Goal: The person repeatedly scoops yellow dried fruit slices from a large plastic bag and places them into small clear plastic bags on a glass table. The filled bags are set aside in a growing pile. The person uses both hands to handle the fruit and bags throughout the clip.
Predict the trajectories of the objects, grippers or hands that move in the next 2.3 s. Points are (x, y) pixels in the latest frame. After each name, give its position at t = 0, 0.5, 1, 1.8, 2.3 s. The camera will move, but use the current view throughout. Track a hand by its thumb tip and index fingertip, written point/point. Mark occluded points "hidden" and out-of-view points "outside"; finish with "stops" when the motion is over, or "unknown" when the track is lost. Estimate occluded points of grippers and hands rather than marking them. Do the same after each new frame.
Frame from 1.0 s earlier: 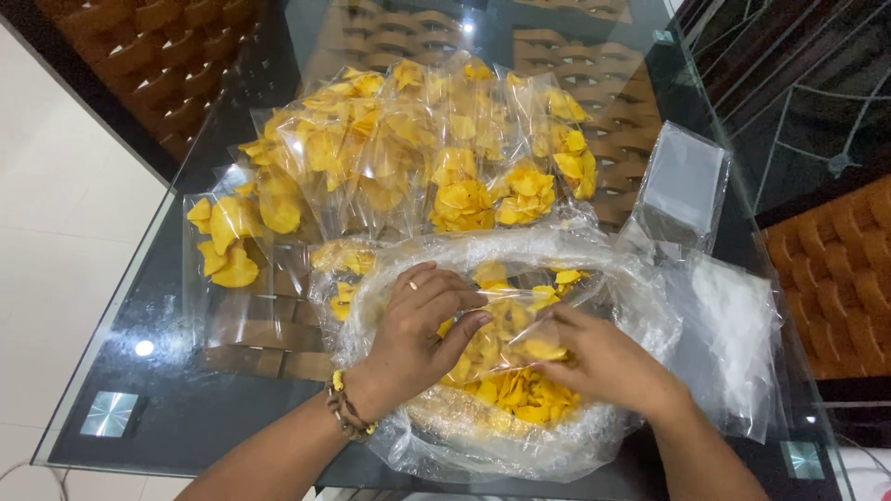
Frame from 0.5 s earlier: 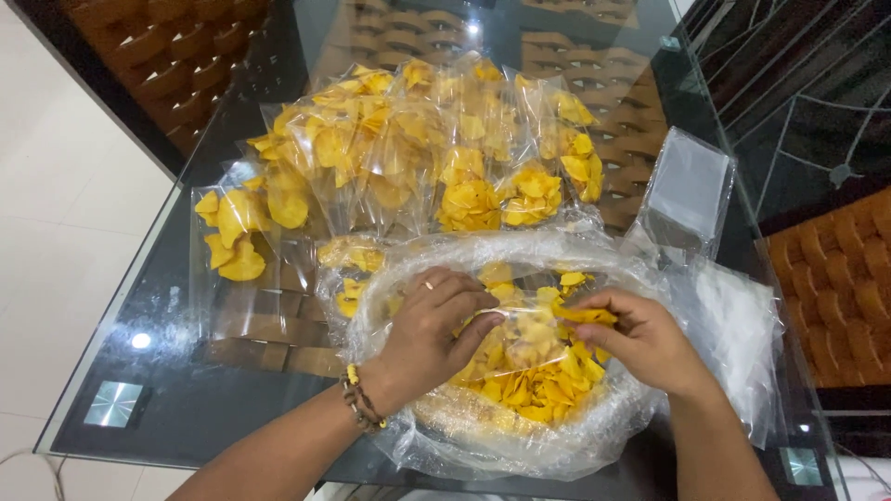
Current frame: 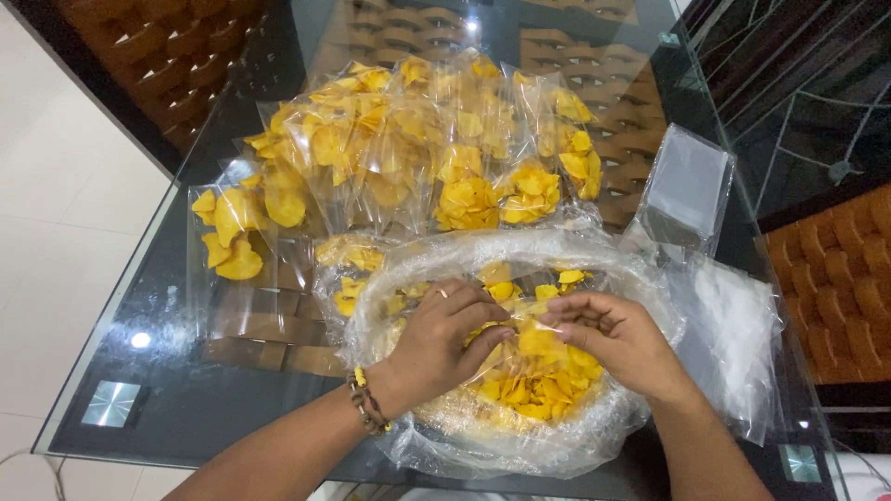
small clear plastic bag: (515, 345) (519, 331) (508, 334) (481, 340) (509, 345)
yellow dried fruit slices: (543, 337) (553, 314) (508, 331) hidden hidden
left hand: (510, 332)/(506, 322) (501, 318)/(500, 313) (490, 305)/(492, 303) (471, 299)/(475, 289) (483, 311)/(490, 304)
right hand: (557, 334)/(549, 304) (584, 293)/(579, 286) (604, 323)/(608, 285) (519, 371)/(503, 340) (632, 346)/(620, 295)

